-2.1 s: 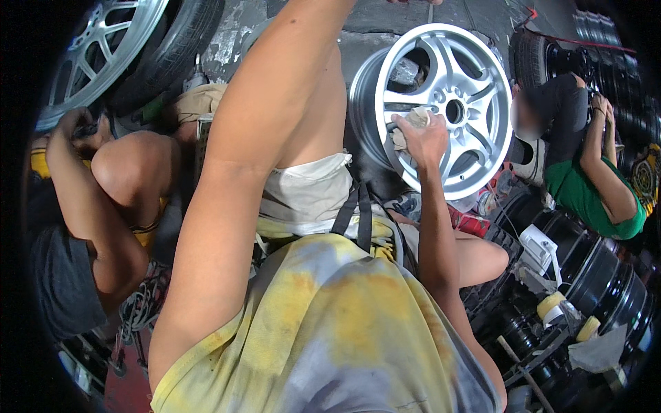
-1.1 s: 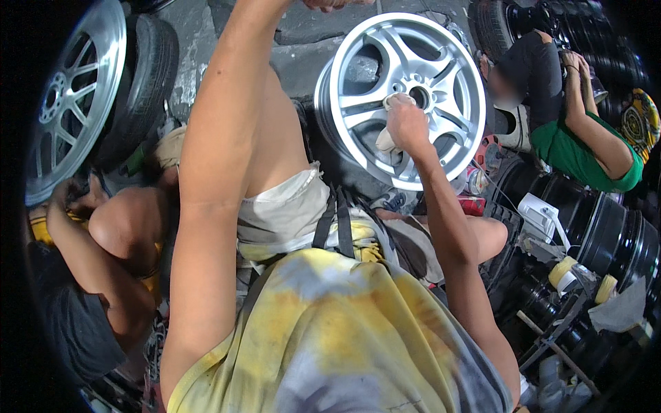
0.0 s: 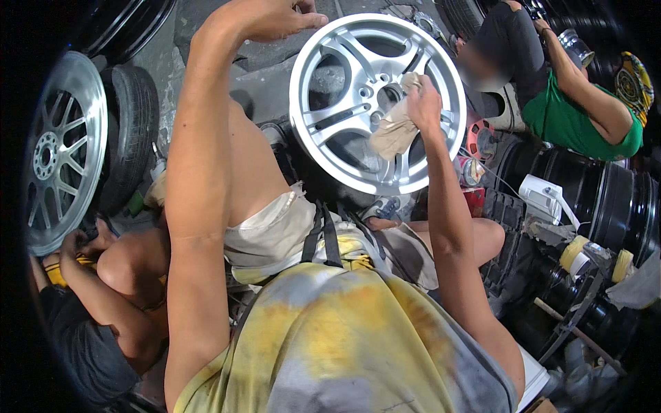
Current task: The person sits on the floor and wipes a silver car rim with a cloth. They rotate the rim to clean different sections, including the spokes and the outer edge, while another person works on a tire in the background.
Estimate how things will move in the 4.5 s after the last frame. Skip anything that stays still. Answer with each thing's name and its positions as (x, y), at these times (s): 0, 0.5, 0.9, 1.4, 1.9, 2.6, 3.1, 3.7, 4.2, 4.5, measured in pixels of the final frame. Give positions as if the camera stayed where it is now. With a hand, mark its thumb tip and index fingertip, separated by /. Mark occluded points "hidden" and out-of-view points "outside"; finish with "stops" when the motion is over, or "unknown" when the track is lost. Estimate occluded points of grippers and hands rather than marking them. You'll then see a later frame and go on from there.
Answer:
beige wiping cloth: (397, 122) (392, 125) (385, 114) (403, 123) (365, 106) (379, 160) (377, 140) (349, 113) (347, 108) (382, 163)
left hand: (322, 21)/(310, 18) (322, 21)/(309, 20) (325, 22)/(310, 22) (326, 20)/(312, 20) (333, 22)/(315, 20) (333, 23)/(314, 22) (340, 28)/(324, 25) (339, 30)/(325, 28) (342, 42)/(329, 35) (338, 91)/(326, 86)
right hand: (405, 87)/(407, 80) (398, 86)/(394, 78) (389, 67)/(395, 62) (409, 106)/(408, 92) (376, 82)/(374, 74) (385, 155)/(377, 133) (380, 136)/(379, 121) (354, 105)/(359, 86) (352, 106)/(355, 89) (382, 173)/(379, 154)

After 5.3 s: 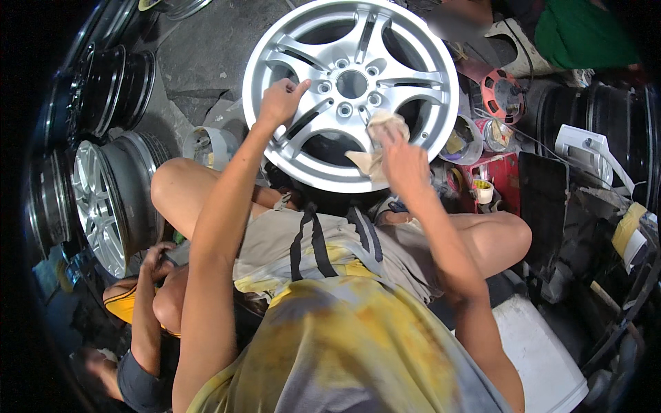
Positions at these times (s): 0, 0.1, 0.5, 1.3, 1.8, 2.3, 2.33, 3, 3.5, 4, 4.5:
silver five-double-spoke car rim: (351, 91) (352, 90) (349, 90) (350, 89) (351, 89) (353, 89) (353, 87) (338, 89) (343, 87) (348, 88) (353, 91)
beige wiping cloth: (378, 147) (379, 136) (412, 122) (404, 103) (396, 78) (426, 175) (426, 174) (415, 145) (427, 166) (369, 141) (411, 171)
left hand: (312, 85)/(294, 94) (316, 92)/(299, 89) (345, 153)/(336, 118) (353, 140)/(361, 113) (353, 198)/(357, 173) (343, 72)/(332, 62) (345, 64)/(334, 52) (356, 18)/(343, 8) (348, 50)/(330, 40) (354, 103)/(353, 80) (342, 196)/(347, 167)
right hand: (388, 146)/(379, 128) (390, 122)/(380, 109) (419, 111)/(409, 94) (400, 74)/(392, 69) (370, 63)/(366, 63) (427, 159)/(418, 148) (426, 161)/(418, 149) (418, 163)/(417, 150) (430, 155)/(425, 144) (373, 116)/(374, 116) (400, 164)/(401, 151)

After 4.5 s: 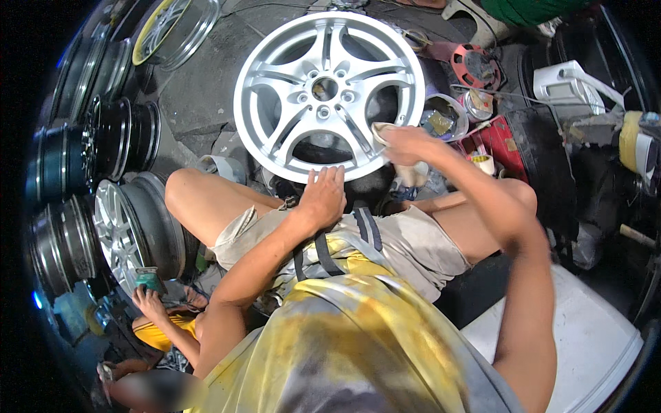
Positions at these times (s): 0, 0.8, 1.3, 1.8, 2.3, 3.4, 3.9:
beige wiping cloth: (401, 155) (392, 121) (359, 150) (394, 152) (361, 93) (356, 60) (310, 104)
left hand: (340, 192)/(339, 163) (341, 181)/(334, 164) (352, 186)/(347, 172) (353, 191)/(345, 172) (349, 187)/(337, 171) (359, 192)/(351, 172) (368, 200)/(364, 178)
right hand: (388, 149)/(387, 139) (402, 137)/(401, 135) (354, 133)/(358, 132) (387, 130)/(392, 127) (358, 87)/(353, 80) (357, 64)/(346, 60) (301, 93)/(301, 78)

